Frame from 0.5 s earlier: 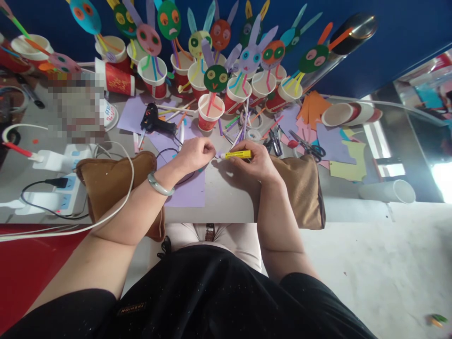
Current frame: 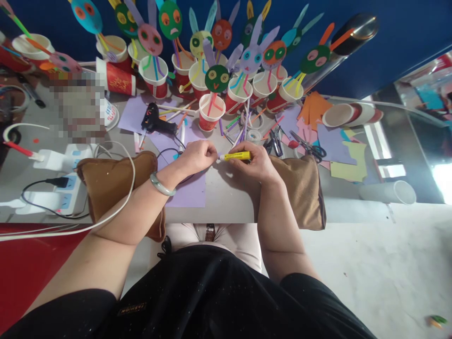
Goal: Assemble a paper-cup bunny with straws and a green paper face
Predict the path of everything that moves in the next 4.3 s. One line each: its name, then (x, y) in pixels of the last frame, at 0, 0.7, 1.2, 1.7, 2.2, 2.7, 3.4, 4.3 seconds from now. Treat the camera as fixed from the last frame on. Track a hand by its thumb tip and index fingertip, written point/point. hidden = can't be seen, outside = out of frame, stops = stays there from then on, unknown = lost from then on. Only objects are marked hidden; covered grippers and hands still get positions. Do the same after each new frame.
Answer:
yellow glue stick: (237, 155) (235, 151) (231, 152) (227, 154) (228, 154) (275, 127) (285, 119) hidden
small purple paper circle: (218, 158) (217, 156) (217, 155) hidden hidden hidden hidden (215, 131)
left hand: (214, 155)/(214, 158) (207, 163)/(208, 168) (204, 166)/(204, 172) (204, 167)/(204, 172) (205, 167)/(207, 169) (208, 167)/(208, 169) (212, 145)/(209, 148) (217, 131)/(210, 135)
right hand: (226, 160)/(230, 157) (230, 156)/(229, 151) (227, 157)/(226, 153) (225, 157)/(223, 155) (226, 156)/(223, 156) (272, 128)/(271, 127) (279, 115)/(289, 117) (246, 127)/(248, 130)

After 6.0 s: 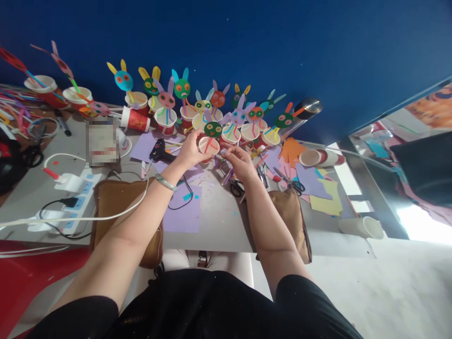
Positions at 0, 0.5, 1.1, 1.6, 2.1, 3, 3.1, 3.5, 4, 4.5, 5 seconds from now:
red paper-cup bunny with green face and purple ears: (208, 148) (208, 150) (210, 149) (219, 157) (215, 153) (208, 147) (208, 147) (208, 147) (209, 151) stops
small purple paper circle: (223, 152) (222, 151) (233, 145) hidden hidden hidden hidden hidden hidden hidden hidden
left hand: (213, 157)/(204, 131) (219, 160)/(210, 143) (224, 150)/(214, 138) (232, 163)/(223, 148) (224, 152)/(219, 143) (215, 143)/(210, 138) (215, 144)/(211, 138) (215, 144)/(211, 138) (219, 148)/(213, 141) stops
right hand: (224, 151)/(226, 155) (224, 151)/(226, 154) (235, 147)/(234, 147) (237, 149)/(236, 147) (239, 149)/(236, 148) (224, 147)/(231, 152) (224, 146)/(231, 151) (229, 148)/(237, 151) (229, 154)/(231, 153) (227, 153)/(229, 153) (219, 153)/(229, 151)

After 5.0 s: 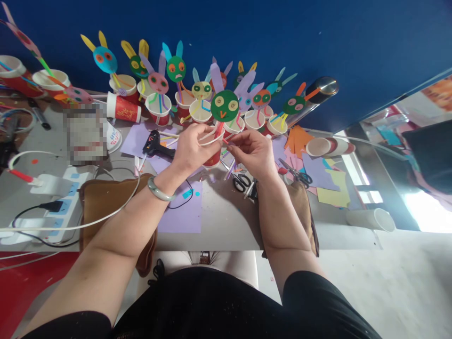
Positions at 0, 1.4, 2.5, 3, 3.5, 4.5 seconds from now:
red paper-cup bunny with green face and purple ears: (211, 144) (211, 144) (216, 145) (223, 152) (225, 152) (230, 148)
left hand: (221, 140)/(215, 133) (221, 139)/(216, 132) (229, 153)/(218, 125) (236, 168)/(230, 127) (239, 169)/(234, 125) (236, 166)/(228, 126)
right hand: (222, 146)/(232, 143) (223, 140)/(228, 148) (225, 144)/(232, 131) (223, 152)/(228, 150) (225, 146)/(232, 148) (226, 141)/(232, 142)

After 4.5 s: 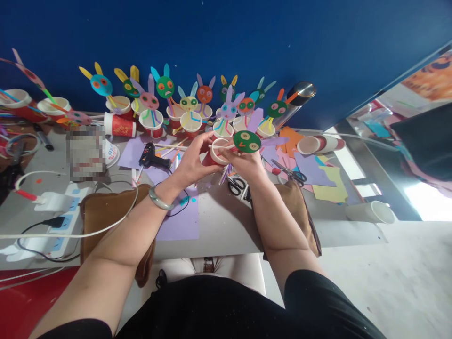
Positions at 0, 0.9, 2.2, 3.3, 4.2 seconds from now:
red paper-cup bunny with green face and purple ears: (220, 153) (219, 161) (219, 157) (220, 161) (206, 154)
left hand: (226, 170)/(216, 134) (219, 148)/(210, 151) (207, 142)/(200, 147) (217, 148)/(212, 152) (198, 131)/(197, 138)
right hand: (215, 148)/(221, 148) (216, 147)/(223, 150) (218, 151)/(223, 132) (219, 148)/(220, 145) (219, 153)/(224, 162)

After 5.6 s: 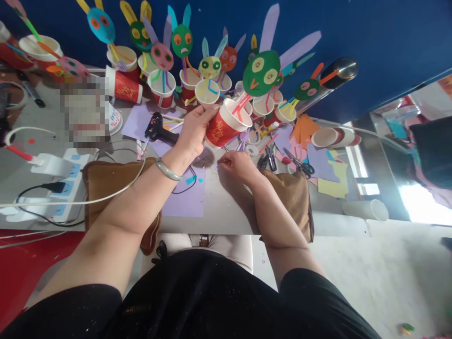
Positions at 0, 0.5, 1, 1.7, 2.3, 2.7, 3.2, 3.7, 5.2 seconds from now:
red paper-cup bunny with green face and purple ears: (227, 123) (227, 125) (228, 148) (223, 179) (221, 172) (221, 172) (216, 176) (216, 180) (239, 130)
small purple paper circle: hidden hidden (232, 170) (215, 196) (212, 192) (216, 193) hidden hidden hidden
left hand: (218, 98)/(215, 106) (218, 98)/(215, 108) (237, 127)/(231, 134) (242, 168)/(233, 165) (238, 157)/(230, 156) (240, 158)/(230, 156) (235, 168)/(226, 164) (234, 174)/(228, 171) (230, 122)/(224, 126)
right hand: (222, 164)/(218, 166) (221, 163)/(218, 167) (255, 136)/(254, 141) (246, 153)/(248, 154) (234, 161)/(230, 160) (238, 160)/(232, 159) (247, 145)/(247, 150) (232, 163)/(237, 163) (246, 147)/(243, 149)

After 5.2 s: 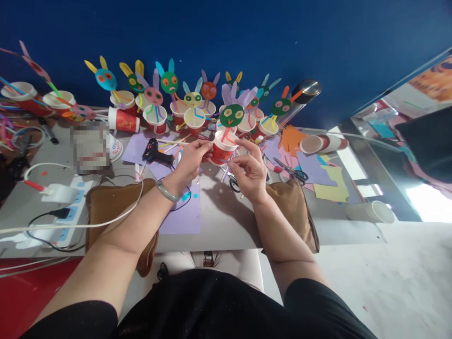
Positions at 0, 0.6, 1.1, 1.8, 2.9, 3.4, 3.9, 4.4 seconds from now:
left hand: (215, 142)/(211, 145) (219, 149)/(216, 150) (216, 157)/(218, 153) (230, 160)/(218, 158) (223, 152)/(210, 151) (219, 150)/(214, 153) stops

